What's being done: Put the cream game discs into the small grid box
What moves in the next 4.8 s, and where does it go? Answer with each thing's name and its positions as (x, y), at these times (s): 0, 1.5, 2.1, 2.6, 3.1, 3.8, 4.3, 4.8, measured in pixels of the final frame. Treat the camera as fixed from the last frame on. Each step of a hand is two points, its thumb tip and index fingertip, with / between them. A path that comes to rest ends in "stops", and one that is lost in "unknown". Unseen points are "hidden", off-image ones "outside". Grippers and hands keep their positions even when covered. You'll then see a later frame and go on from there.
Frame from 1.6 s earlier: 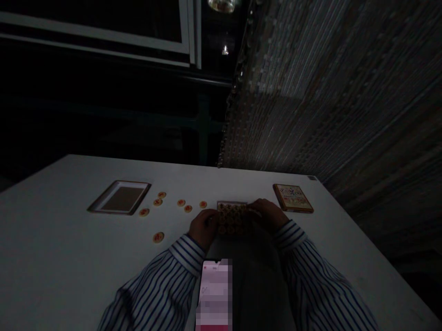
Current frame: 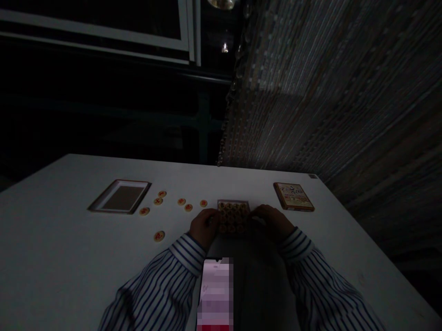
left hand: (218, 215)/(220, 214) (217, 216)/(220, 214) (217, 219)/(218, 213) (219, 221)/(221, 214) (215, 222)/(218, 218) (189, 207)/(187, 201) (190, 210)/(189, 204) (193, 207)/(192, 199)
right hand: (253, 222)/(249, 218) (253, 222)/(249, 218) (255, 217)/(248, 210) (253, 219)/(247, 211) (258, 212)/(253, 206) (232, 208)/(227, 204) (215, 213)/(210, 204) (220, 213)/(214, 204)

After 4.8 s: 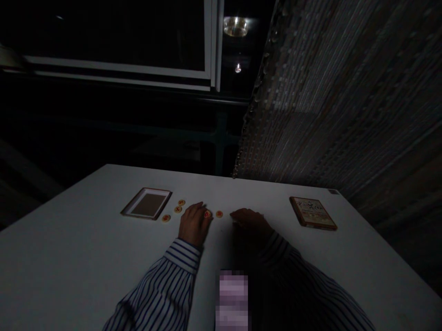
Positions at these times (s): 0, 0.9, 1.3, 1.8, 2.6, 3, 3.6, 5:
cream game disc with red marking: (207, 214) (218, 212) (228, 212) (230, 217) (237, 219) (238, 220) hidden hidden
left hand: (210, 217)/(209, 209) (225, 214)/(218, 209) (233, 212)/(227, 209) (235, 216)/(229, 214) (235, 216)/(237, 214) (235, 217)/(236, 214) (230, 215)/(230, 215) (231, 220)/(232, 219)
right hand: (236, 225)/(230, 215) (254, 211)/(249, 202) (257, 211)/(252, 202) (252, 209)/(248, 201) (237, 229)/(235, 220) unknown

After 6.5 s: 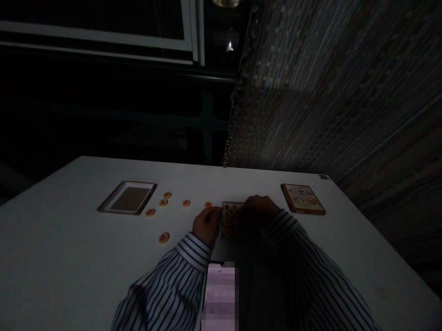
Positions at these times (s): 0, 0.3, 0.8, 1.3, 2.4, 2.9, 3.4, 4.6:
left hand: (219, 211)/(220, 210) (219, 211)/(220, 210) (219, 211)/(221, 210) (220, 211)/(221, 210) (219, 211)/(220, 210) (216, 216)/(216, 215) (174, 219)/(174, 214) (161, 232)/(159, 227)
right hand: (246, 214)/(246, 212) (245, 215)/(245, 212) (246, 214)/(246, 212) (244, 216)/(245, 213) (253, 195)/(247, 190) (256, 192)/(250, 186) (255, 190)/(248, 181) (195, 196)/(190, 189)

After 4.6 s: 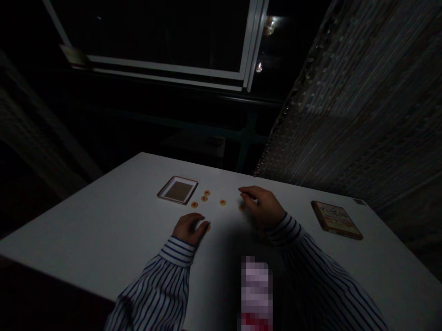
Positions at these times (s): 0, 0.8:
left hand: (207, 223)/(204, 218) (208, 232)/(206, 224)
right hand: (244, 196)/(238, 190) (220, 219)/(215, 215)

